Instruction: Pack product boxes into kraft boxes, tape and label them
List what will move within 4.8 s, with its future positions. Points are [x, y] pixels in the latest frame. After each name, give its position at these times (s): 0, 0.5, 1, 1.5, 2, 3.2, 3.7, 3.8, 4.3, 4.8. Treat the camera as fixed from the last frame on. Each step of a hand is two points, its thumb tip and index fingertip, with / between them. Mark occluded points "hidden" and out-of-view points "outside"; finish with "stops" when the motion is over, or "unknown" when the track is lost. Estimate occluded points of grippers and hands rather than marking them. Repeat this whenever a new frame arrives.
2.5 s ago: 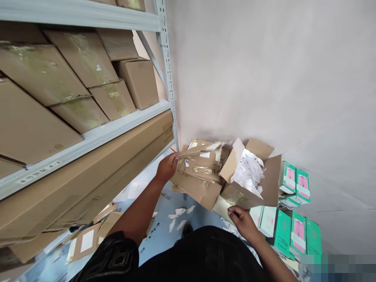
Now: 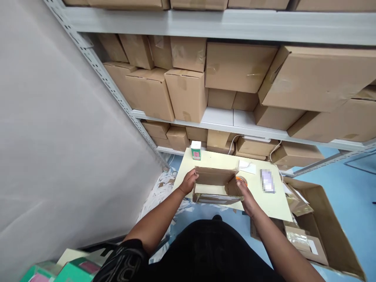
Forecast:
small kraft box with white labels: [217, 186] [212, 179] [208, 176] [210, 175] [208, 177] [210, 177] [210, 178] [209, 177] [205, 184] [205, 184]
orange and blue tape dispenser: [241, 181] [241, 181] [241, 181] [241, 181] [241, 181] [236, 180] [243, 176] [244, 174] [210, 174] [214, 177]
left hand: [198, 174]/[202, 175] [200, 174]/[203, 166] [198, 175]/[199, 170] [200, 172]/[200, 170] [197, 176]/[197, 170] [201, 179]/[206, 179] [204, 176]/[206, 177] [204, 173]/[206, 175] [198, 164]/[200, 170] [185, 168]/[188, 170]
right hand: [237, 183]/[233, 180] [226, 177]/[229, 172] [231, 175]/[228, 171] [225, 179]/[225, 174] [224, 179]/[225, 175] [236, 187]/[237, 181] [244, 180]/[243, 183] [245, 176]/[243, 179] [210, 173]/[216, 178] [212, 175]/[220, 180]

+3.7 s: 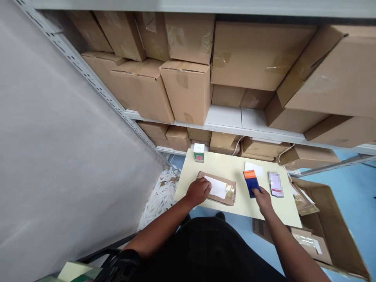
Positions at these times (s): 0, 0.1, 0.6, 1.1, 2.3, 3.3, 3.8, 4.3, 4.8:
small kraft box with white labels: [217, 189] [216, 189] [212, 197] [212, 197] [215, 193] [227, 190] [227, 189] [226, 191] [232, 184]
orange and blue tape dispenser: [251, 183] [254, 182] [216, 185] [221, 188] [231, 191] [271, 200] [259, 205] [256, 190] [261, 194]
left hand: [210, 186]/[212, 187] [210, 184]/[212, 185] [203, 176]/[206, 181] [188, 177]/[191, 178] [204, 194]/[206, 178] [220, 199]/[221, 179] [219, 197]/[221, 179] [210, 183]/[209, 181] [214, 198]/[212, 183]
right hand: [252, 188]/[251, 190] [255, 186]/[252, 188] [218, 185]/[224, 190] [219, 187]/[228, 192] [227, 189]/[236, 193] [269, 198]/[279, 206] [255, 195]/[263, 205] [257, 195]/[259, 196] [251, 190]/[245, 193]

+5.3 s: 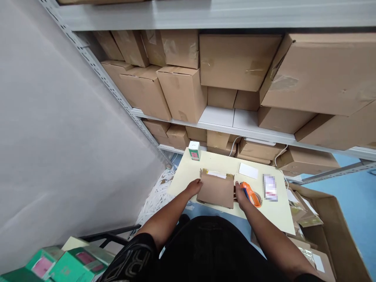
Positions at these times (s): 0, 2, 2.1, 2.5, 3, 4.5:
small kraft box with white labels: [216, 189] [163, 274] outside outside outside outside
left hand: [203, 182]/[202, 181] outside outside outside unknown

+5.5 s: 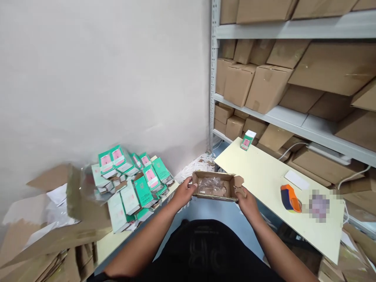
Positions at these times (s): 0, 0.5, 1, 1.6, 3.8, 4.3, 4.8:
small kraft box with white labels: [216, 187] [245, 165] [252, 157] [253, 156] [249, 162] [209, 182] [156, 219]
green and pink product box: [248, 140] [248, 140] [248, 140] [243, 138] [185, 187] stops
left hand: [195, 184]/[196, 178] [228, 154]/[229, 152] [239, 142]/[239, 142] [251, 132]/[248, 127] unknown
right hand: [236, 190]/[235, 186] [261, 171]/[260, 172] [268, 163]/[267, 166] [279, 176]/[278, 177] [265, 163]/[261, 165] [224, 175]/[224, 174] [178, 206]/[182, 199]

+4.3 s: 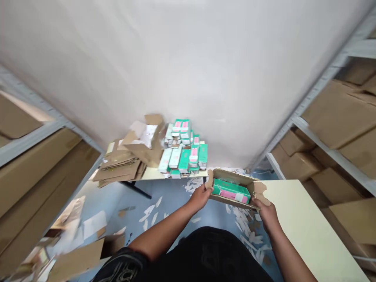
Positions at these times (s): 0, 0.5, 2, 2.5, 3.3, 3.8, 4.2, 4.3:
small kraft box with white labels: [233, 190] [183, 178] [170, 154] [170, 151] [231, 174] [283, 197] [307, 208] [303, 209]
crumpled white packing filler: hidden hidden hidden [140, 119] [280, 223] stops
right hand: [253, 197]/[253, 197] [200, 184]/[205, 183] [179, 157]/[180, 160] [179, 155]/[181, 158] [248, 194]/[247, 195] [299, 223]/[307, 228] [322, 236]/[325, 235] [315, 234]/[322, 234]

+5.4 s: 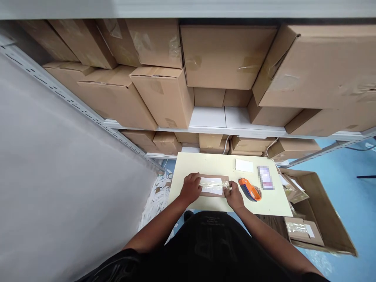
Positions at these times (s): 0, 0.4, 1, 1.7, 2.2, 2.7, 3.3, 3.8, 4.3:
orange and blue tape dispenser: [250, 190] [248, 188] [220, 188] [217, 186] [215, 185] [215, 183] [245, 192] [244, 196] [246, 187]
left hand: [202, 188]/[204, 181] [206, 189]/[210, 187] [205, 180]/[209, 183] [185, 181]/[188, 183] [193, 185]/[196, 178] [199, 188]/[202, 177] [200, 188]/[203, 177] [201, 188]/[200, 175] [201, 183]/[197, 176]
right hand: [225, 188]/[227, 183] [249, 195]/[250, 194] [222, 187]/[230, 194] [217, 183]/[225, 190] [215, 182]/[221, 186] [215, 182]/[223, 184] [244, 186]/[253, 192] [248, 188]/[249, 199] [247, 191]/[251, 193]

